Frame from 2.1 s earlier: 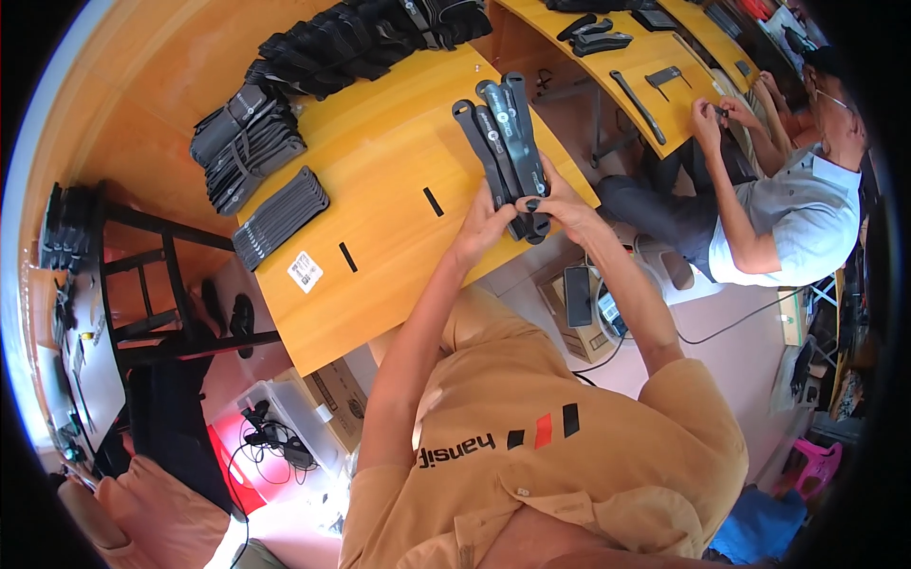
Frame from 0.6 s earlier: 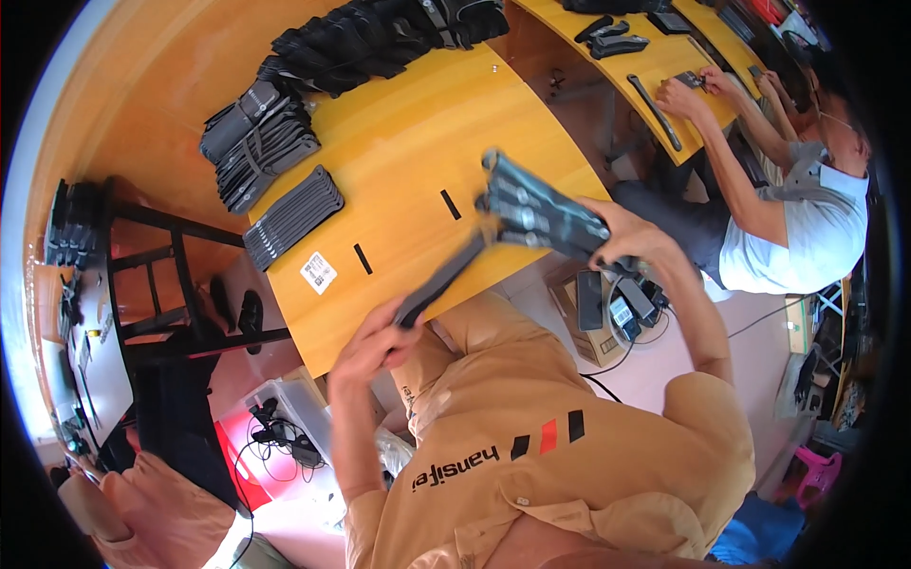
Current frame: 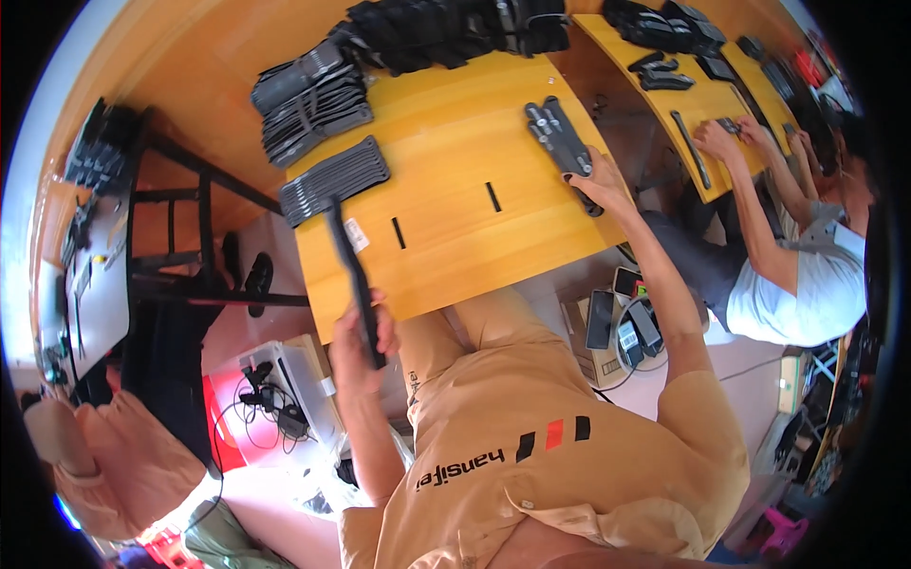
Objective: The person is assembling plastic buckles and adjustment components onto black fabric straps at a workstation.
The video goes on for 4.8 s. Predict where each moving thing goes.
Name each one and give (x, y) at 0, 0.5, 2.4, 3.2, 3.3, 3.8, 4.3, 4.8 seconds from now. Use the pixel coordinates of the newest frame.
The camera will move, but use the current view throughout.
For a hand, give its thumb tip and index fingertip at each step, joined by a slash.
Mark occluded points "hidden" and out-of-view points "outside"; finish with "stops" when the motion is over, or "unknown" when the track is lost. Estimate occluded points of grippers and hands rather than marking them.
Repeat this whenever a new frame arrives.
slim stack of black straps: (356, 280) (396, 253) (402, 259) (412, 256) (413, 256) (416, 257) (442, 259) (483, 265)
left hand: (348, 305)/(379, 294) (409, 266)/(417, 258) (460, 293)/(443, 273) (469, 297)/(457, 273) (470, 298)/(458, 273) (469, 292)/(460, 267) (491, 300)/(479, 324) (455, 322)/(463, 347)
right hand: (570, 178)/(590, 148) (512, 278)/(499, 249) (482, 299)/(477, 297) (490, 299)/(482, 295) (492, 298)/(484, 292) (494, 303)/(485, 298) (501, 310)/(495, 305) (549, 237)/(536, 240)

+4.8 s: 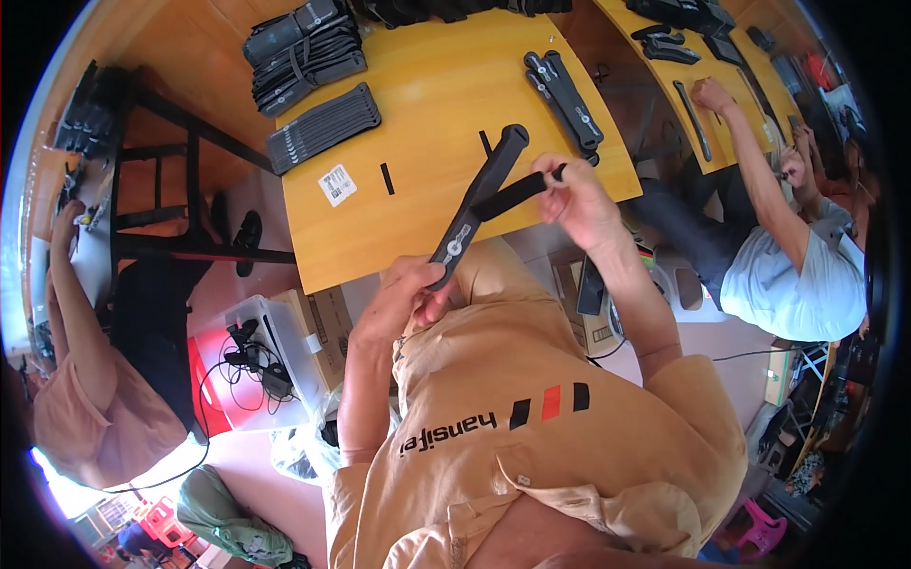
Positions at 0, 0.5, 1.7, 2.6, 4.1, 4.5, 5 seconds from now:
slim stack of black straps: (474, 208) (484, 262) (463, 198) (324, 249) (332, 231) stops
black strap with white logo: (512, 195) hidden (473, 242) (511, 254) (426, 153) stops
left hand: (443, 266)/(451, 294) (474, 252)/(494, 248) (421, 244)/(422, 210) (322, 256)/(322, 249) (381, 166)/(385, 171) (380, 162)/(379, 167) (379, 157)/(375, 160)
right hand: (545, 181)/(531, 184) (495, 257)/(495, 264) (480, 241)/(486, 253) (564, 232)/(558, 234) (493, 144)/(486, 145) (490, 133)/(485, 132) (486, 133)/(486, 131)

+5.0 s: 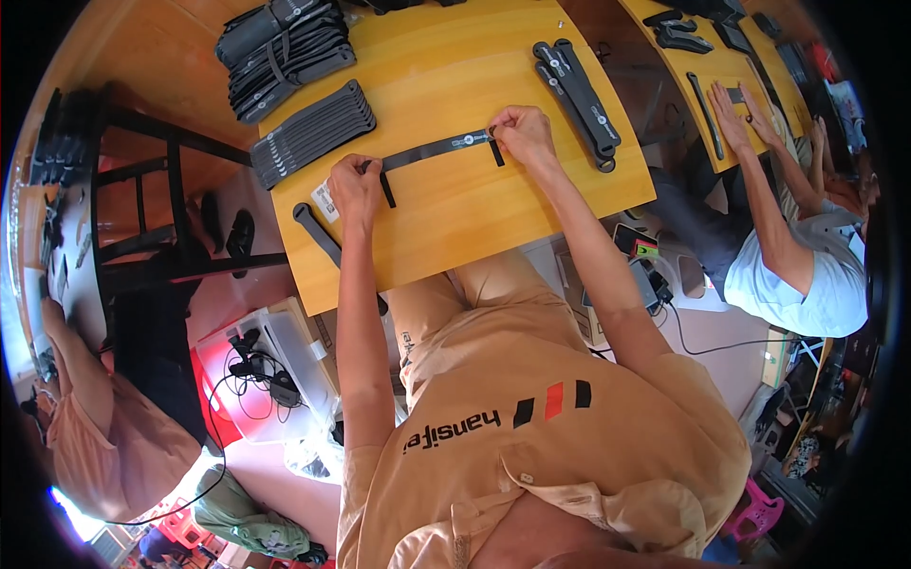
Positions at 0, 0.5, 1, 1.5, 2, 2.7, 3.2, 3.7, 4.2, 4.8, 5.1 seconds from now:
slim stack of black straps: (329, 245) (329, 245) (329, 245) (329, 245) (329, 245) (329, 245) (344, 249) (353, 255) (360, 247) (369, 246) (362, 239)
left hand: (375, 161)/(371, 164) (376, 163)/(369, 166) (374, 164)/(359, 160) (360, 171)/(351, 169) (426, 193)/(398, 155) (297, 264)/(293, 250) (349, 301)/(362, 294) (386, 274)/(396, 261) (418, 273)/(410, 262) (423, 276)/(418, 257) (425, 273)/(417, 250)
right hand: (491, 130)/(491, 128) (493, 130)/(492, 129) (493, 130)/(493, 128) (504, 129)/(496, 128) (454, 184)/(453, 142) (443, 215)/(441, 170) (380, 297)/(368, 257) (440, 288)/(429, 280) (454, 290)/(447, 285) (458, 276)/(448, 271) (455, 280)/(452, 274)

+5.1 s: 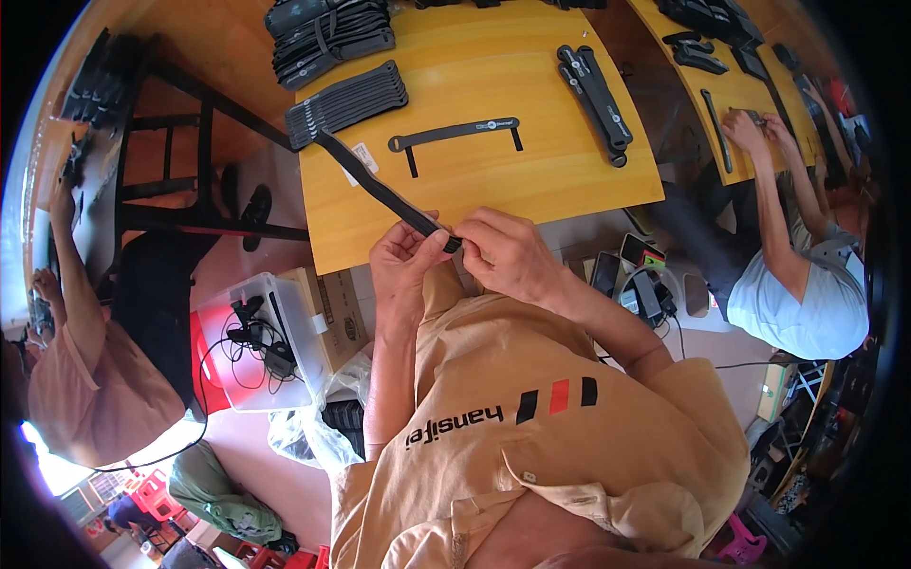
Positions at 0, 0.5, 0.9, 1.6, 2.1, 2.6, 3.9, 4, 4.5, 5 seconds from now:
slim stack of black straps: (384, 195) (396, 193) (409, 201) (413, 202) (461, 220) (446, 199) (348, 217) (347, 216) stops
black strap with white logo: hidden hidden hidden hidden (492, 221) (472, 240) (602, 121) (576, 156) (498, 201) (461, 165)
left hand: (441, 234)/(435, 214) (446, 235)/(441, 216) (445, 244)/(447, 224) (454, 248)/(454, 226) (476, 292)/(481, 259) (455, 246)/(472, 247) (377, 235)/(348, 224) (375, 235)/(347, 226) (488, 218)/(483, 186) (408, 177)/(410, 179)
right hand: (469, 242)/(466, 235) (477, 250)/(470, 242) (477, 253)/(467, 246) (482, 250)/(475, 246) (513, 197)/(506, 188) (491, 235)/(484, 228) (659, 117)/(648, 107) (651, 135)/(644, 123) (550, 182)/(532, 161) (536, 158)/(529, 154)

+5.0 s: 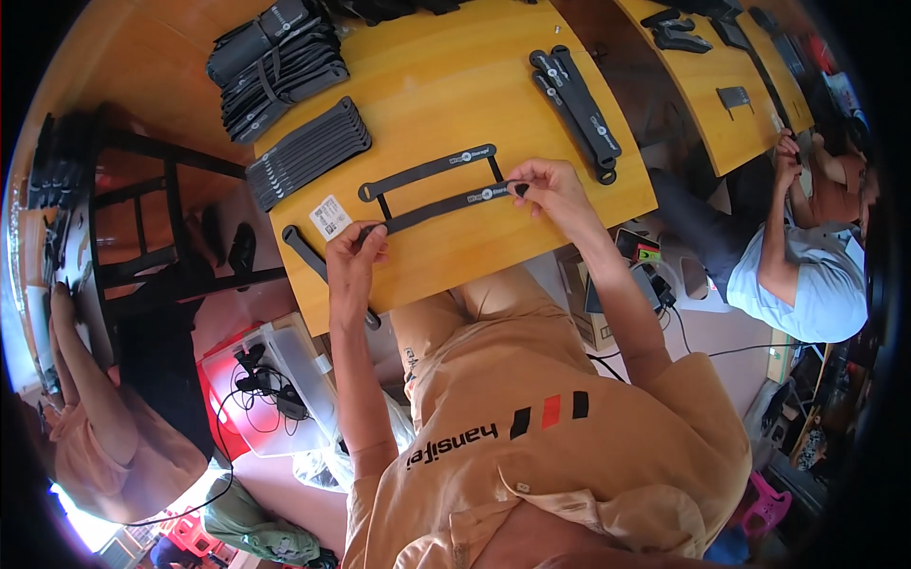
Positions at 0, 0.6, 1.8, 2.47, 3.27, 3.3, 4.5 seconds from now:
black strap with white logo: (437, 208) (430, 177) stops
left hand: (383, 229)/(386, 228) (372, 198)/(372, 201) (367, 197)/(365, 202) stops
right hand: (517, 187)/(509, 183) (497, 156)/(497, 153) (504, 159)/(500, 147) (506, 158)/(502, 148) (503, 157)/(500, 149) (503, 157)/(500, 149) (497, 151)/(497, 148)

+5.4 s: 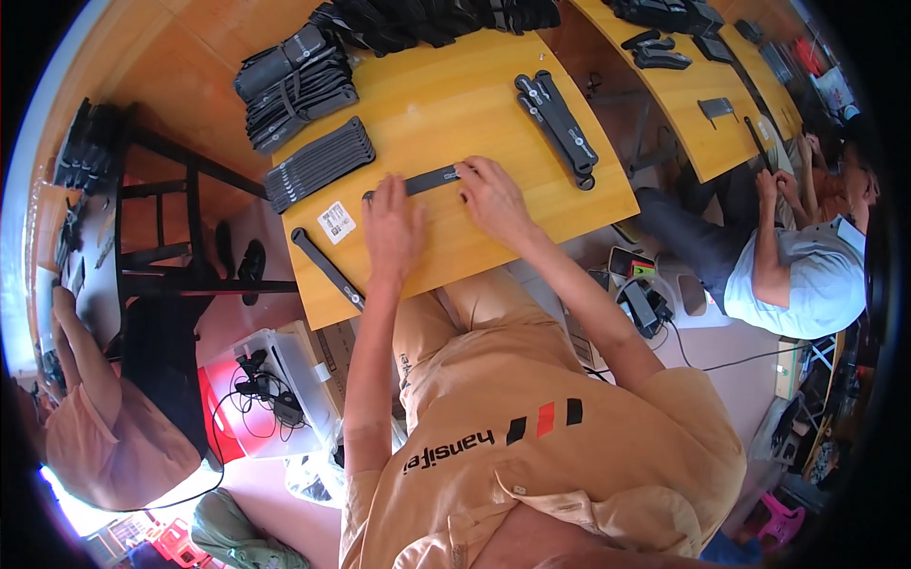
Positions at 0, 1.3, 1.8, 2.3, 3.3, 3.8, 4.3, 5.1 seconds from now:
slim stack of black straps: (330, 270) (336, 285) (345, 288) (359, 280) (382, 312) (396, 278) (401, 265) (404, 259)
left hand: (415, 203)/(393, 180) (353, 328)/(369, 321) (379, 299)/(392, 287) (403, 301)/(408, 285) (416, 321)/(418, 342) (422, 328)/(431, 343) (415, 324)/(430, 332) (417, 321)/(429, 326)
right hand: (468, 189)/(463, 166) (378, 318)/(370, 293) (434, 309)/(419, 301) (444, 311)/(434, 310) (443, 322)/(435, 319) (432, 330)/(435, 327) (435, 319)/(434, 316) (436, 314)/(428, 310)

